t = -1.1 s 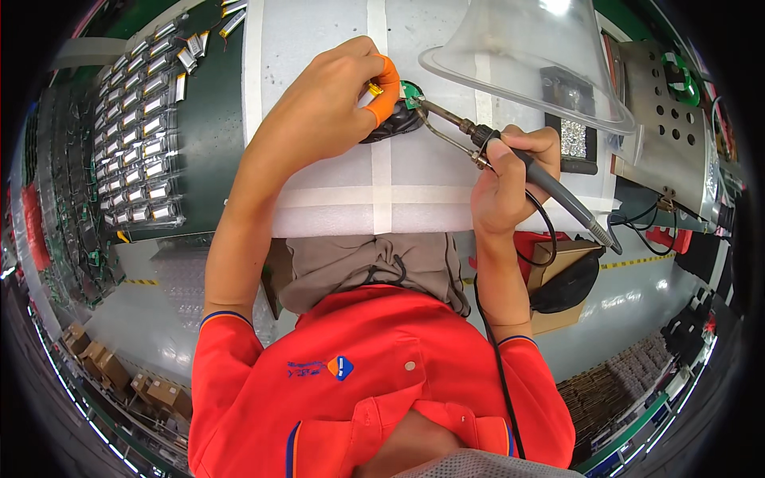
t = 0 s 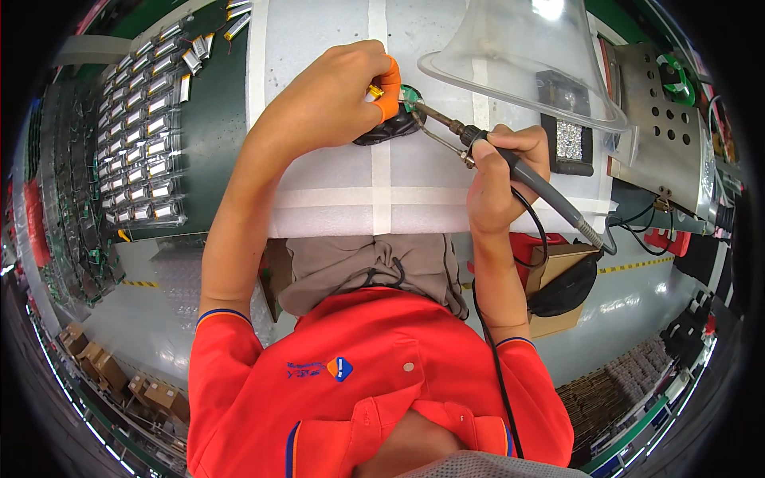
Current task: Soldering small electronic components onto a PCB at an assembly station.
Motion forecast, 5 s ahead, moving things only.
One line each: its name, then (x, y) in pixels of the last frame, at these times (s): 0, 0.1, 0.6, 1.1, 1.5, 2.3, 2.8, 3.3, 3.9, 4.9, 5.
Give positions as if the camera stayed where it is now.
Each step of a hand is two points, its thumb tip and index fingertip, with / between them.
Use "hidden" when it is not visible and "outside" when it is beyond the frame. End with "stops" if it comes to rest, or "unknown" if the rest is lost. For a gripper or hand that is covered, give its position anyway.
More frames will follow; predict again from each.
grey soldering iron with solder feed tube: (507, 160) (507, 161) (508, 162) (546, 171) (545, 183) (549, 186) (550, 181) (544, 180) (553, 176) (537, 188) (547, 190)
black mouse shell with green circuit board: (392, 118) (392, 118) (392, 118) (353, 85) outside hidden hidden outside stops
small silver battery with yellow tape: (374, 92) (374, 92) (374, 93) (316, 85) outside hidden hidden outside stops
right hand: (482, 145)/(500, 145) (479, 145)/(497, 144) (485, 150)/(503, 150) (536, 159)/(554, 163) (530, 165)/(546, 167) (531, 163)/(545, 165) (522, 146)/(541, 149) (524, 150)/(539, 155) (533, 147)/(545, 149) (510, 163)/(532, 166) (517, 172)/(541, 167)

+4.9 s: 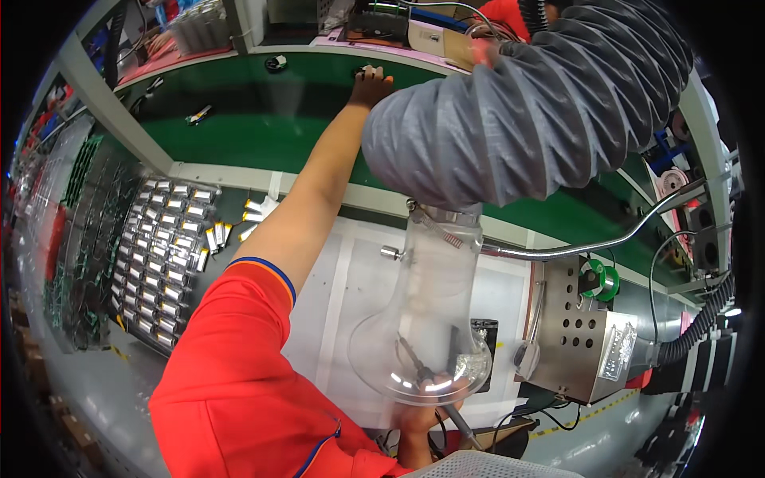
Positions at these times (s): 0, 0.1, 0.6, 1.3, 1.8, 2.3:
grey soldering iron with solder feed tube: (442, 402) (451, 402) (441, 393) (453, 389) stops
black mouse shell with green circuit board: (367, 74) (402, 93) (328, 112) (335, 344) (352, 338) (352, 338)
left hand: (398, 93)/(388, 78) (428, 115)/(422, 104) (330, 127)/(328, 106) (323, 359)/(328, 336) (198, 306)/(173, 275) (180, 269)/(156, 241)
right hand: (424, 383)/(442, 385) (429, 389)/(449, 386) (426, 374)/(438, 376) (451, 374)/(458, 375) (456, 379)/(461, 380) (449, 378)/(455, 377)

